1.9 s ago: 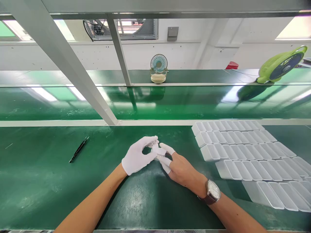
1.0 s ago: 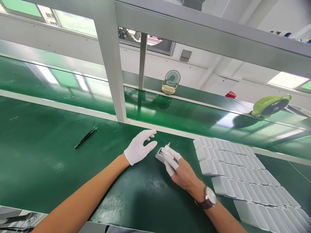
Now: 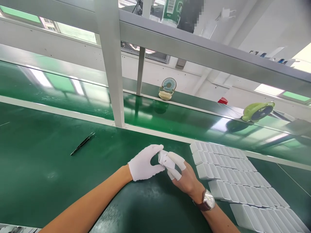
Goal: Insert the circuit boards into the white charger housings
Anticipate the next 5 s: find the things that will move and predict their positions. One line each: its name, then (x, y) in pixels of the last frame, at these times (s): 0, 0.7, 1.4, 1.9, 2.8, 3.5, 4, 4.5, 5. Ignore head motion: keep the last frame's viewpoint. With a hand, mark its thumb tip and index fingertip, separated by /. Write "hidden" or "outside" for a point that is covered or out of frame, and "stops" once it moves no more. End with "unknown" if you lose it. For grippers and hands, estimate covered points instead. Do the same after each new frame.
white charger housing with wired plug cap: (165, 159) (166, 156) (165, 159) (164, 160) (167, 162) (167, 163) (168, 165) (169, 166) (171, 168)
left hand: (162, 166)/(163, 147) (163, 166)/(164, 147) (169, 170)/(165, 150) (168, 170)/(166, 151) (159, 164)/(167, 155) (162, 166)/(166, 154) (159, 168)/(166, 155) (162, 167)/(166, 157) (166, 170)/(168, 160)
right hand: (171, 169)/(165, 163) (172, 164)/(173, 154) (171, 160)/(163, 155) (171, 162)/(166, 155) (176, 169)/(179, 160) (176, 175)/(174, 169) (176, 170)/(182, 161) (176, 173)/(181, 157) (173, 180)/(178, 154)

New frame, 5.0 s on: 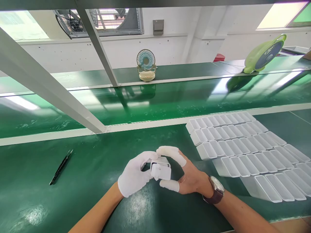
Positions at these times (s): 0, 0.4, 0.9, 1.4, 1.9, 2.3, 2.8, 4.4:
white charger housing with wired plug cap: (160, 169) (158, 161) (155, 159) (157, 160) (158, 161) (158, 156) (156, 158) (154, 159)
left hand: (157, 171)/(157, 158) (154, 166)/(155, 154) (154, 164)/(152, 154) (155, 167)/(156, 157) (156, 168)/(156, 158) (155, 163)/(154, 153) (154, 165)/(151, 147) (154, 166)/(151, 145)
right hand: (163, 184)/(162, 153) (167, 169)/(162, 156) (167, 162)/(164, 147) (167, 164)/(165, 152) (167, 159)/(166, 144) (163, 165)/(161, 149) (163, 153)/(154, 159) (159, 167)/(155, 152)

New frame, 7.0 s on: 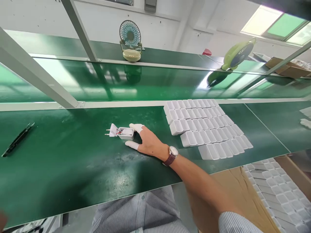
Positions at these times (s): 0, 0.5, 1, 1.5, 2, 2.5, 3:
right hand: (126, 143)/(129, 124) (127, 145)/(127, 126) (126, 143)/(128, 122) (128, 140)/(127, 125) (127, 138)/(122, 127) (128, 139)/(119, 128) (128, 139)/(130, 119)

